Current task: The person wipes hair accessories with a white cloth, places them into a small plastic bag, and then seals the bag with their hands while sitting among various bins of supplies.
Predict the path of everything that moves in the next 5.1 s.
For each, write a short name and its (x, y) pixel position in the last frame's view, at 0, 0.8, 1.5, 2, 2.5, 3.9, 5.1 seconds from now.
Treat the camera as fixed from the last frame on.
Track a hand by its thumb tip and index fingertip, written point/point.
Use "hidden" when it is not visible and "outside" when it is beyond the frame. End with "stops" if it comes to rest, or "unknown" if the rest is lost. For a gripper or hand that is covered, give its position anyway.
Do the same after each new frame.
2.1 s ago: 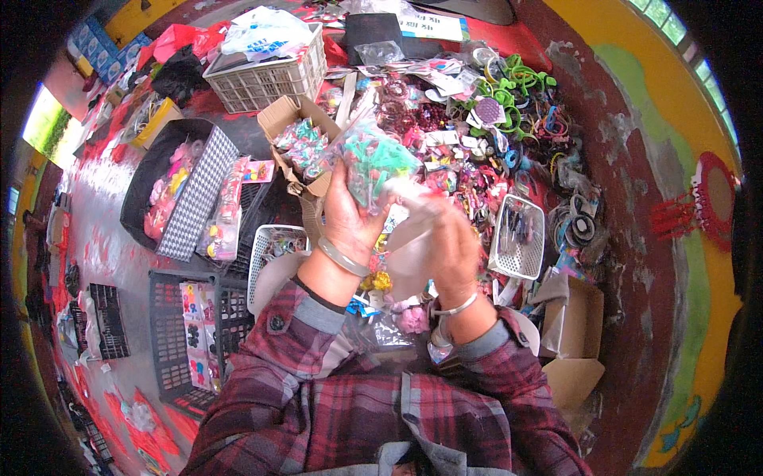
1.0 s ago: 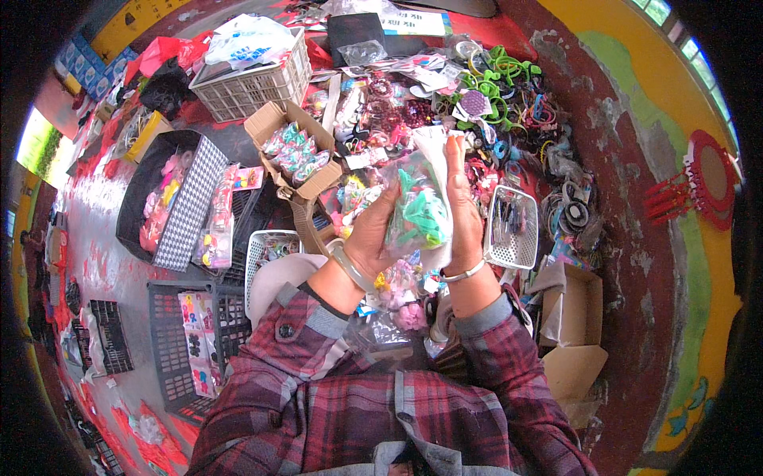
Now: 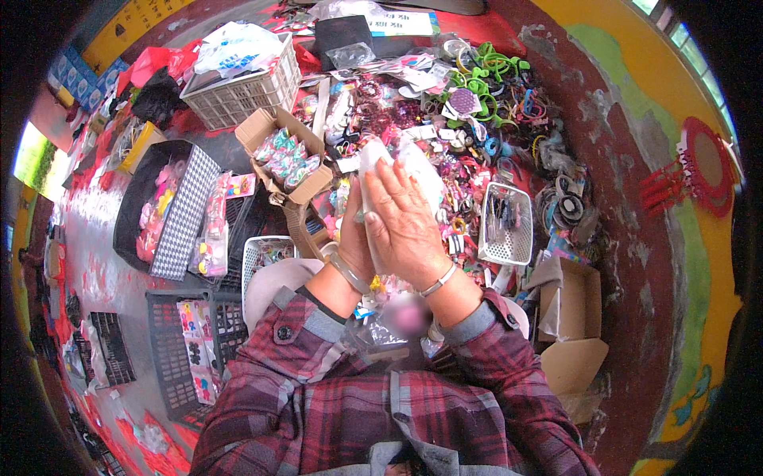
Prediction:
white cloth: (374, 164) (345, 196) (350, 193) (442, 162) (445, 199) (399, 191) (418, 157)
clear bag of mostly green hair clips: (415, 176) (403, 174) (386, 167) (405, 202) (409, 184) (357, 180) (406, 211)
left hand: (348, 179)/(392, 165) (344, 192)/(379, 173) (338, 188)/(376, 170) (372, 191)/(404, 179) (377, 174)/(401, 166) (352, 169)/(371, 161) (405, 201)/(419, 189)
right hand: (373, 216)/(377, 172) (363, 226)/(358, 186) (367, 221)/(370, 181) (456, 159)/(442, 147) (453, 164)/(424, 157) (396, 197)/(401, 174) (422, 178)/(432, 148)

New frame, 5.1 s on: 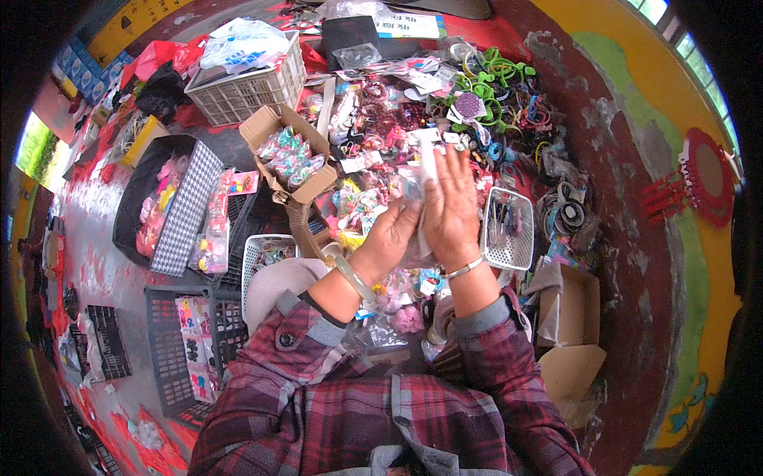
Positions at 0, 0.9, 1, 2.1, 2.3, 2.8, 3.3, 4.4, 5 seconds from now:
white cloth: (427, 161) (344, 209) (344, 208) (371, 186) (394, 191) (376, 202) (470, 214) (398, 169) (487, 175)
clear bag of mostly green hair clips: (412, 214) (378, 171) (377, 171) (385, 195) (387, 213) (375, 198) (450, 174) (382, 194) (415, 213)
left hand: (412, 204)/(426, 192) (349, 171)/(381, 170) (348, 174)/(381, 173) (364, 181)/(387, 174) (379, 185)/(395, 180) (376, 183)/(398, 175) (400, 187)/(407, 181) (381, 177)/(408, 171) (423, 208)/(434, 198)
right hand: (430, 182)/(440, 151) (366, 237)/(361, 201) (365, 238)/(359, 201) (383, 219)/(382, 184) (405, 199)/(402, 179) (382, 237)/(384, 192) (498, 174)/(470, 159) (408, 200)/(418, 164) (502, 166)/(479, 156)

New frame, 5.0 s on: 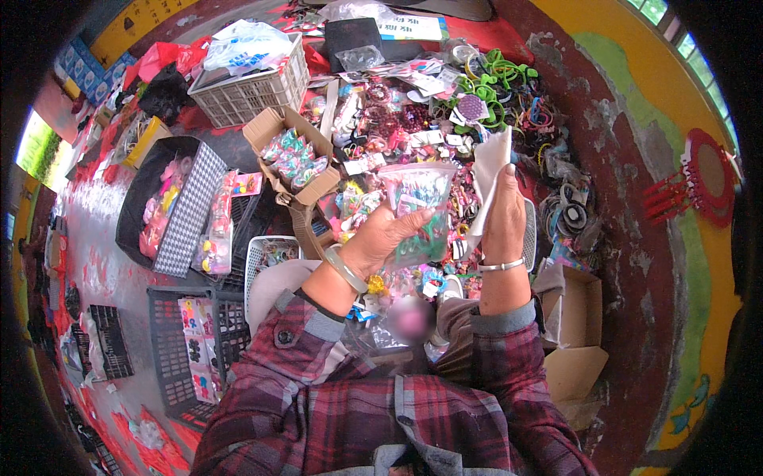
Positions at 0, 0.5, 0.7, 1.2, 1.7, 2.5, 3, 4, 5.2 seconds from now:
white cloth: (489, 176) (431, 204) (449, 225) (470, 214) (422, 222) (474, 210) (371, 220) (419, 286) (413, 241)
clear bag of mostly green hair clips: (417, 214) (421, 232) (425, 237) (431, 250) (418, 251) (419, 217) (391, 189) (243, 131) (275, 148)
left hand: (425, 210)/(436, 200) (434, 251)/(441, 229) (436, 258)/(446, 233) (437, 266)/(448, 240) (433, 264)/(442, 240) (399, 187)/(426, 192) (360, 180)/(387, 186) (247, 127)/(248, 123) (279, 145)/(279, 136)
right hand: (503, 168)/(481, 158) (432, 195)/(444, 208) (437, 192)/(456, 212) (495, 172)/(489, 195) (432, 200)/(435, 206) (487, 178)/(462, 175) (381, 244)/(376, 222) (427, 262)/(429, 279) (423, 226)/(422, 239)

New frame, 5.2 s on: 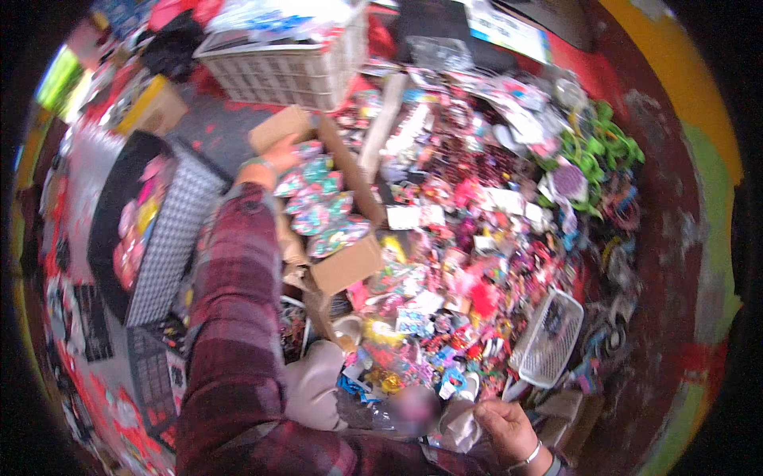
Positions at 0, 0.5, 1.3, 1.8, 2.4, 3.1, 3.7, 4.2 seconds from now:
white cloth: (459, 426) (456, 432) outside (515, 438) (451, 456) outside outside outside
left hand: (303, 157)/(306, 141) (287, 157)/(296, 146) unknown
right hand: (478, 412)/(471, 424) (467, 417)/(453, 421) outside (531, 425)/(525, 421) (477, 446)/(466, 440) outside (516, 467)/(495, 474) (513, 472)/outside

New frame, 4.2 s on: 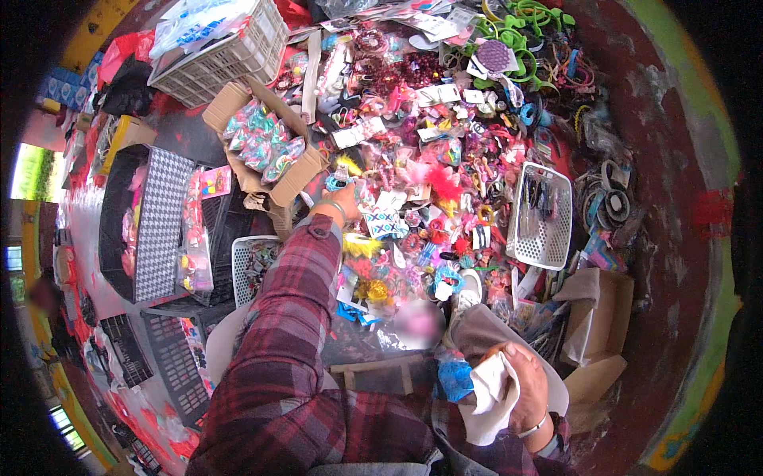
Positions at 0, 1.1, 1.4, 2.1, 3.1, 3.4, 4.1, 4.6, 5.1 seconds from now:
white cloth: (490, 396) (548, 261) (526, 225) (495, 248) (458, 291) (465, 271) (483, 256) (478, 260) (501, 272)
clear bag of multicolored hair clips: (364, 196) (355, 352) (421, 301) (366, 271) (380, 273) (369, 268) (398, 266) (360, 276) (407, 256)
left hand: (357, 216)/(350, 189) (244, 321)/(402, 218) (345, 257)/(431, 184) (298, 213)/(383, 174) (326, 211)/(392, 180) (309, 212)/(384, 173) (352, 219)/(409, 187) (326, 227)/(375, 191) (420, 238)/(422, 203)
right hand: (510, 344)/(489, 356) (636, 251)/(591, 183) (594, 207)/(549, 163) (550, 209)/(552, 185) (456, 269)/(468, 264) (497, 233)/(488, 251) (503, 224)/(493, 246) (528, 256)/(520, 255) (535, 229)/(507, 217)

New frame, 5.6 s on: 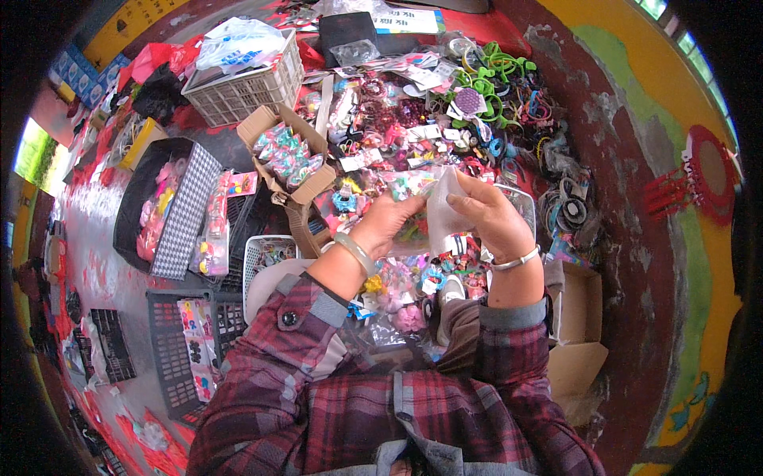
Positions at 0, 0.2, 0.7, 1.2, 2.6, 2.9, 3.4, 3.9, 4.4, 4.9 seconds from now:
white cloth: (446, 214) (428, 248) (416, 226) (421, 210) (417, 205) (436, 209) (414, 195) (410, 206) (458, 199) (410, 203)
clear bag of multicolored hair clips: (412, 202) (414, 193) hidden hidden hidden hidden (389, 165) (374, 152) (432, 215) (377, 164)
left hand: (425, 194)/(432, 193) (428, 205)/(437, 202) (455, 234)/(461, 215) (444, 197)/(455, 175) (401, 180)/(429, 181) (444, 238)/(453, 207) (399, 173)/(415, 165) (386, 152)/(407, 145) (452, 229)/(452, 201) (378, 169)/(410, 170)
right hand: (452, 202)/(439, 182) (430, 205)/(433, 185) (470, 180)/(465, 158) (453, 173)/(464, 162) (442, 179)/(433, 179) (467, 175)/(442, 179) (442, 178)/(423, 186) (431, 190)/(420, 190) (497, 166)/(457, 167) (431, 187)/(421, 185)

